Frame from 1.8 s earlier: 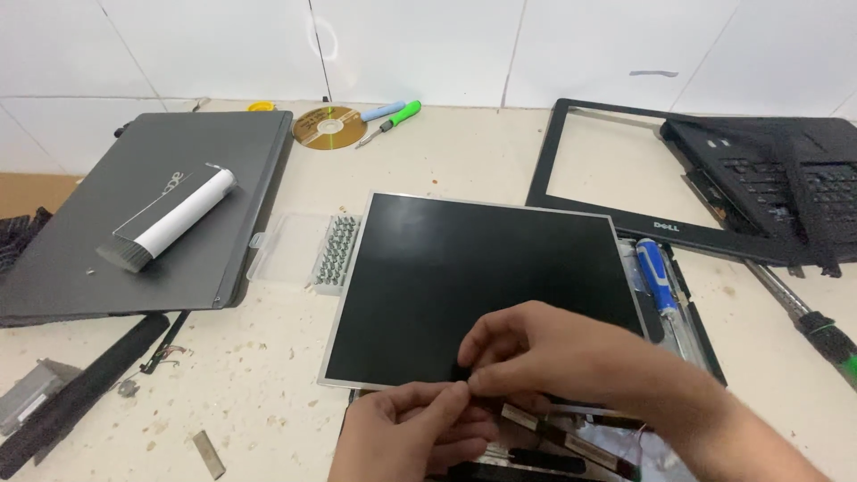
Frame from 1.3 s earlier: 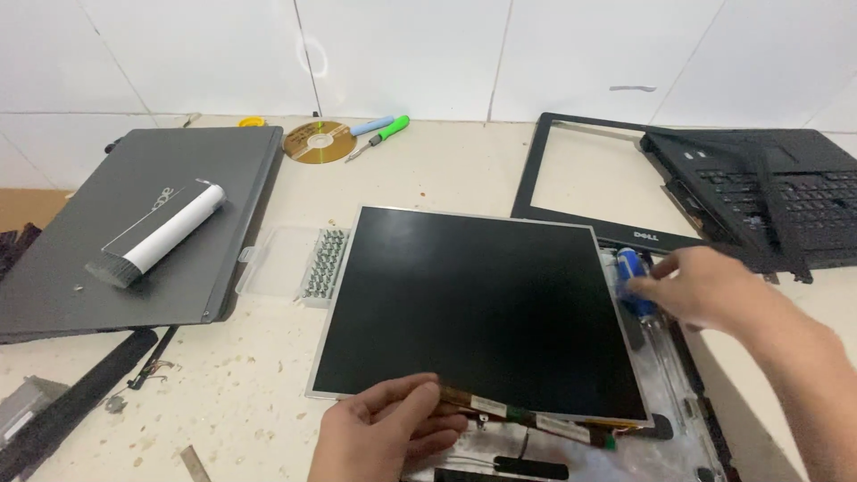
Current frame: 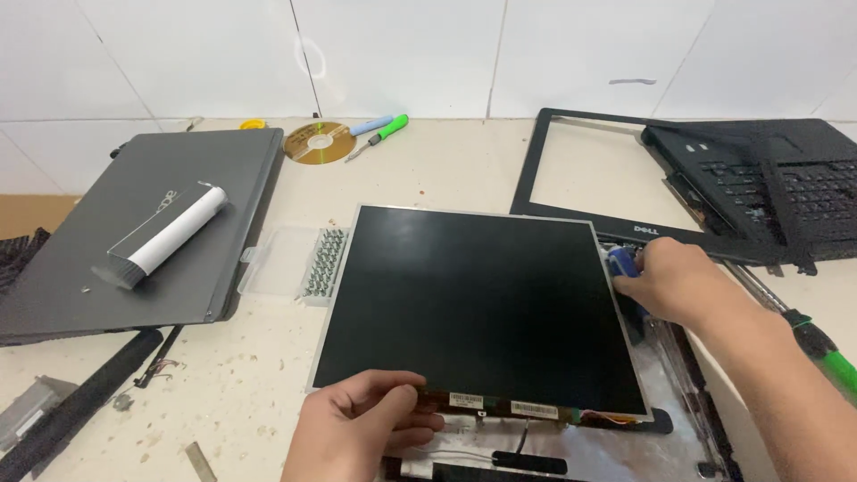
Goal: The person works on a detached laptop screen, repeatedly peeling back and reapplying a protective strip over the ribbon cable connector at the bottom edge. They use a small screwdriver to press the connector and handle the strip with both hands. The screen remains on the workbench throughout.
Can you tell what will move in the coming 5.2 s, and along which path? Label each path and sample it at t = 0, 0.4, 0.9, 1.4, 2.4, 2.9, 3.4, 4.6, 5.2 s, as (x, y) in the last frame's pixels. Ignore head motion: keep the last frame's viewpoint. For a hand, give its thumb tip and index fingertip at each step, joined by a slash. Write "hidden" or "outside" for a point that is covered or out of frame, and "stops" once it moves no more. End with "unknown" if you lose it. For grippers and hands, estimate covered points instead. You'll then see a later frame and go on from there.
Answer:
blue-handled screwdriver: (629, 277) (569, 307) (524, 399) (517, 407) (517, 406) (520, 407) (548, 413) (538, 426) (558, 327)
narrow amber circuit strip: (498, 406) (497, 409) (469, 407) (455, 412) (458, 416) (462, 415) (479, 417) stops
left hand: (411, 379)/(419, 377) (408, 381)/(412, 377) (410, 378)/(412, 370) (368, 371)/(370, 359) (403, 426)/(406, 404) (411, 423)/(399, 407) (413, 425)/(402, 406) (439, 438)/(402, 419) (413, 427)/(405, 410)
right hand: (596, 295)/(614, 311) (542, 354)/(569, 366) (499, 408)/(521, 407) (490, 442)/(509, 425) (491, 455)/(506, 429) (490, 449)/(502, 421) (519, 448)/(503, 412) (518, 446)/(488, 405) (521, 339)/(525, 308)

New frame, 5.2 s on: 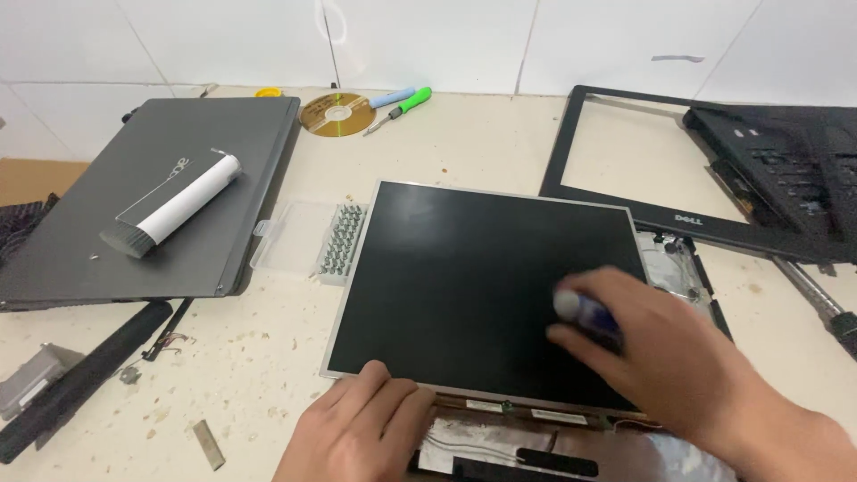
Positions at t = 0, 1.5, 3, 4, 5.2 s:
blue-handled screwdriver: (596, 319) (581, 296) stops
narrow amber circuit strip: (517, 410) (498, 402) stops
left hand: (438, 418)/(428, 399) (424, 393)/(426, 390) (434, 398)/(421, 399) (410, 402)/(419, 395) (403, 384)/(409, 427)
right hand: (554, 330)/(558, 296) (509, 421)/(503, 413) (511, 417)/(510, 417) (512, 416)/(523, 417) (499, 408)/(527, 419)

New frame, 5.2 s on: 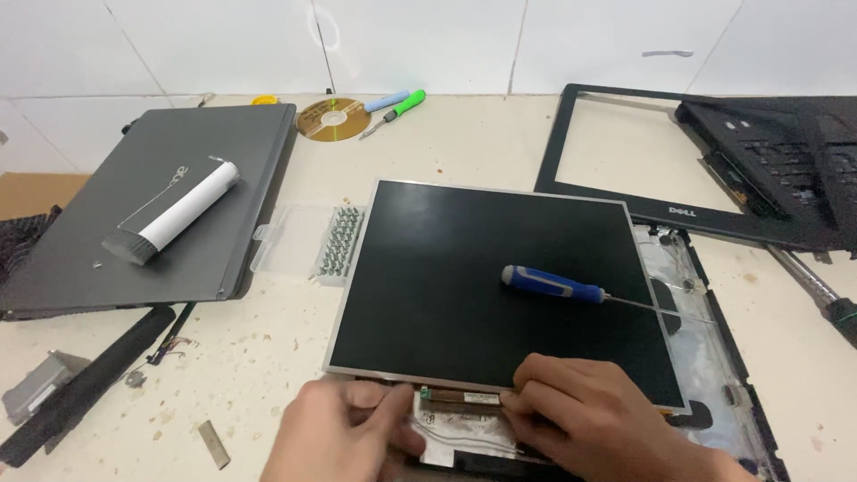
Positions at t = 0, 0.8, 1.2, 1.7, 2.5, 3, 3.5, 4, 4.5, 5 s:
left hand: (407, 381)/(414, 424) (428, 379)/(444, 416) (424, 383)/(443, 409) (411, 363)/(441, 405) (405, 381)/(430, 413) (410, 384)/(419, 428) (419, 390)/(442, 410) (423, 383)/(442, 413) (372, 346)/(381, 382) (360, 315)/(369, 347)
right hand: (503, 403)/(531, 413) (500, 408)/(523, 412) (499, 408)/(521, 409) (500, 409)/(516, 405) (504, 406)/(519, 406) (501, 412)/(521, 412) (503, 407)/(524, 409) (503, 414)/(522, 411) (499, 405)/(519, 399) (501, 387)/(519, 398)

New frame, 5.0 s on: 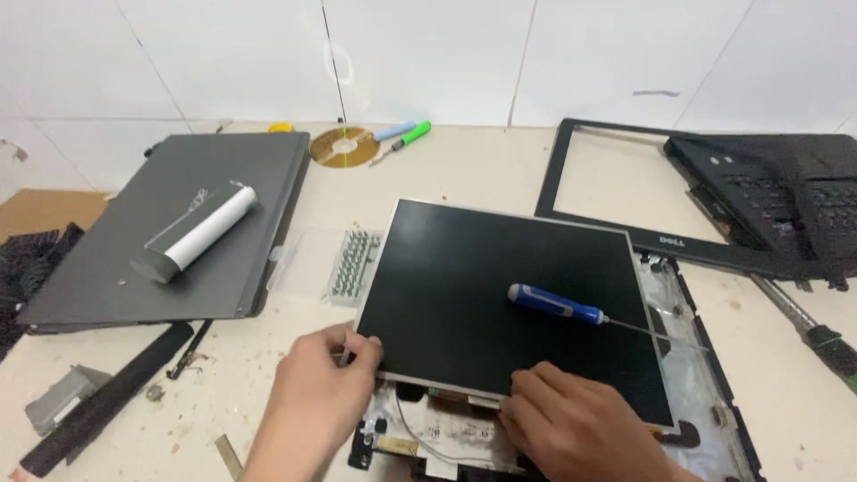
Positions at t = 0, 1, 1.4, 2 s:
black laptop LCD panel: (513, 304) (489, 242) (485, 230) (507, 244)
narrow amber circuit strip: (497, 403) (510, 268) (508, 255) hidden
left hand: (369, 337)/(377, 367) (316, 374)/(294, 374) (249, 327)/(252, 324) (507, 249)/(516, 250)
right hand: (501, 408)/(518, 418) (548, 275)/(542, 274) (549, 253)/(536, 247) (559, 275)/(534, 248)

